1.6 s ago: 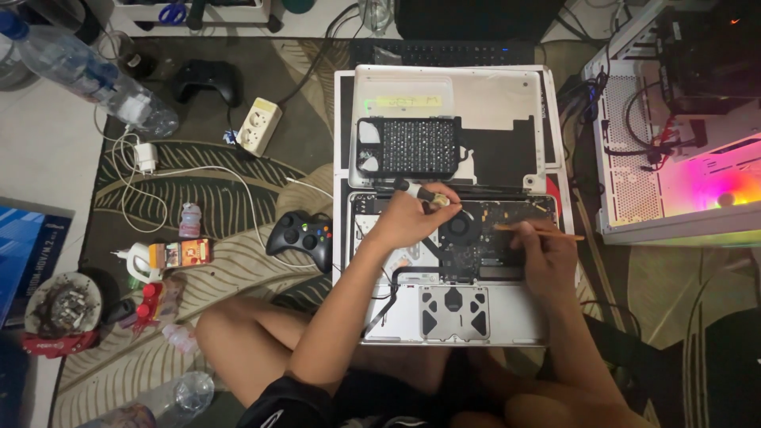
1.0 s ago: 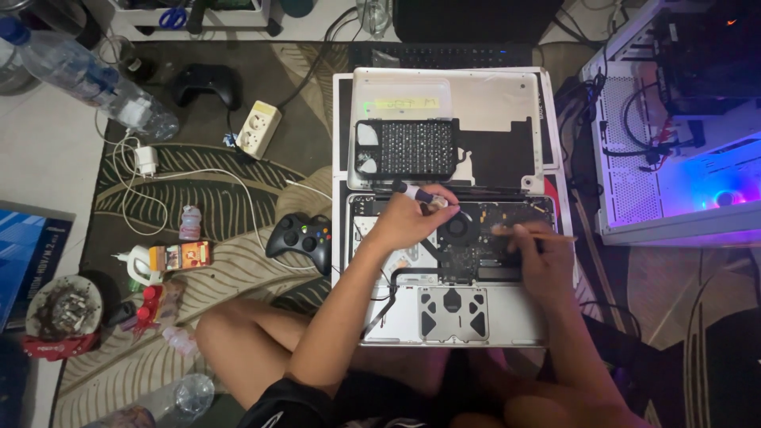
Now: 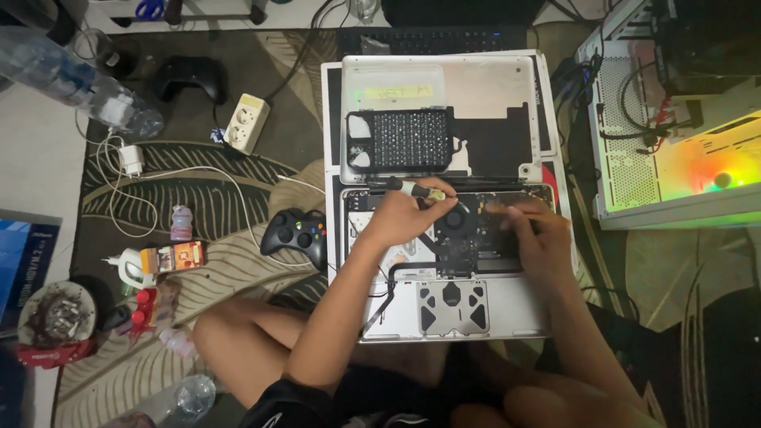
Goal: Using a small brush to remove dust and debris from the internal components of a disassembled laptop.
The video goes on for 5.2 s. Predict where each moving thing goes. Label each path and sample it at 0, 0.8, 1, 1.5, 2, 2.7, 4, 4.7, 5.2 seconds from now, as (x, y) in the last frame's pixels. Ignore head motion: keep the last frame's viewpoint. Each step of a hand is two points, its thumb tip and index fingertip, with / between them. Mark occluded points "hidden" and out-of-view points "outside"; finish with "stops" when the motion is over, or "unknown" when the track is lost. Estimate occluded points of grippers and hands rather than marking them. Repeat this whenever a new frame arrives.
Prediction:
small wooden-handled brush: (527, 214) (528, 215) (531, 214) (535, 214) (555, 216) (569, 221) (595, 286) (581, 274) (573, 276)
right hand: (511, 211)/(505, 231) (512, 210)/(507, 229) (515, 209)/(507, 227) (521, 206)/(510, 224) (539, 205)/(532, 216) (554, 207)/(543, 225) (580, 275)/(571, 281) (565, 262)/(552, 261) (552, 264)/(545, 261)

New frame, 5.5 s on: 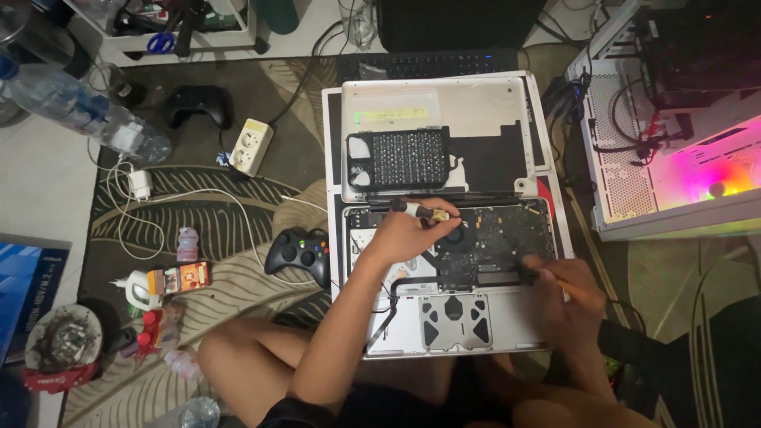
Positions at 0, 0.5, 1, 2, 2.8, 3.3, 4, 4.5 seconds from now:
small wooden-handled brush: (559, 282) (548, 273) (516, 271) (470, 279) (494, 258) (519, 248) (530, 251) (558, 248)
right hand: (545, 276)/(544, 273) (526, 265)/(525, 272) (495, 264)/(499, 272) (447, 281)/(451, 288) (471, 261)/(477, 260) (498, 245)/(495, 258) (512, 244)/(510, 259) (540, 243)/(533, 261)

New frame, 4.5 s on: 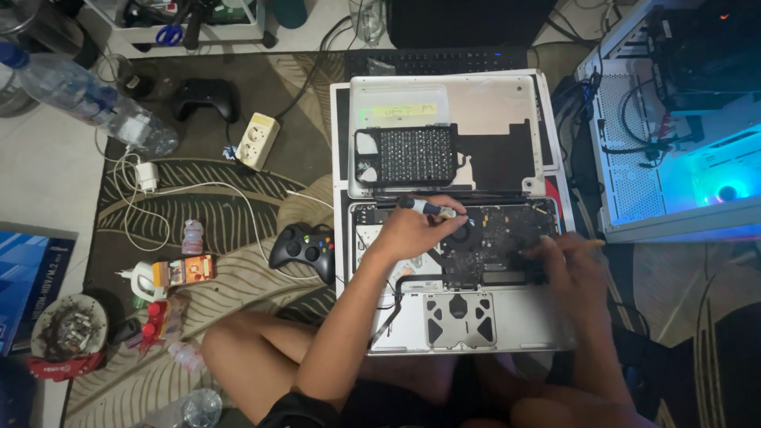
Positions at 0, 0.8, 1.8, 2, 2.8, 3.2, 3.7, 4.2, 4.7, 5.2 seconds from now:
small wooden-handled brush: (564, 248) (573, 249) (606, 255) (589, 246) (531, 244) (515, 240) (544, 233) (552, 234) (557, 231) (555, 228)
right hand: (545, 243)/(537, 262) (556, 240)/(547, 256) (592, 249)/(586, 255) (578, 241)/(570, 241) (508, 239)/(507, 252) (496, 237)/(493, 237) (526, 226)/(527, 233) (533, 223)/(523, 238) (543, 221)/(530, 233) (541, 221)/(528, 233)

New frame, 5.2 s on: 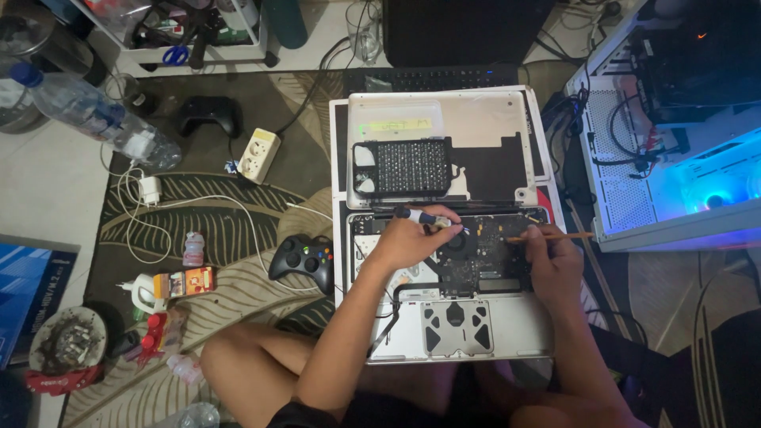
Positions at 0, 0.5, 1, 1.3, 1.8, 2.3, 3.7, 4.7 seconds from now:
right hand: (533, 230)/(522, 242) (532, 226)/(522, 239) (536, 218)/(523, 234) (542, 218)/(527, 235) (536, 226)/(523, 244) (539, 220)/(523, 236) stops

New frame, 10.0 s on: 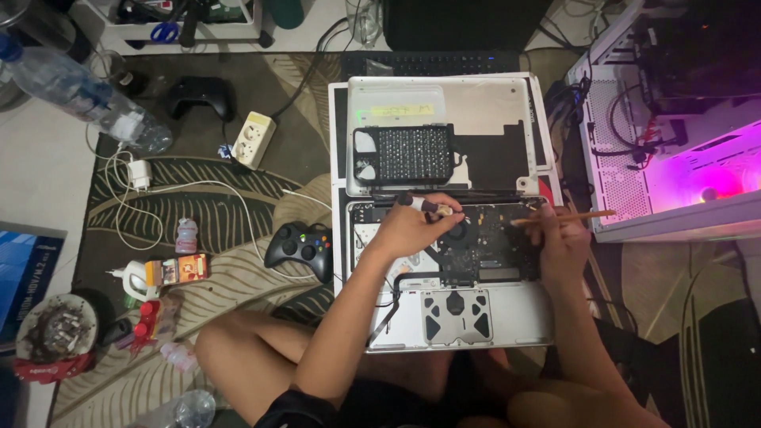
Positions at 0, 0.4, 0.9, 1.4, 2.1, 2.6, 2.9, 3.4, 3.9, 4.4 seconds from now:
small wooden-handled brush: (562, 218) (569, 216) (582, 211) (580, 211) (568, 210) stops
right hand: (549, 206)/(530, 223) (557, 205)/(538, 221) (575, 198)/(550, 211) (572, 197)/(550, 209) (555, 199)/(538, 213) (550, 198)/(532, 213) (552, 198)/(534, 214) stops

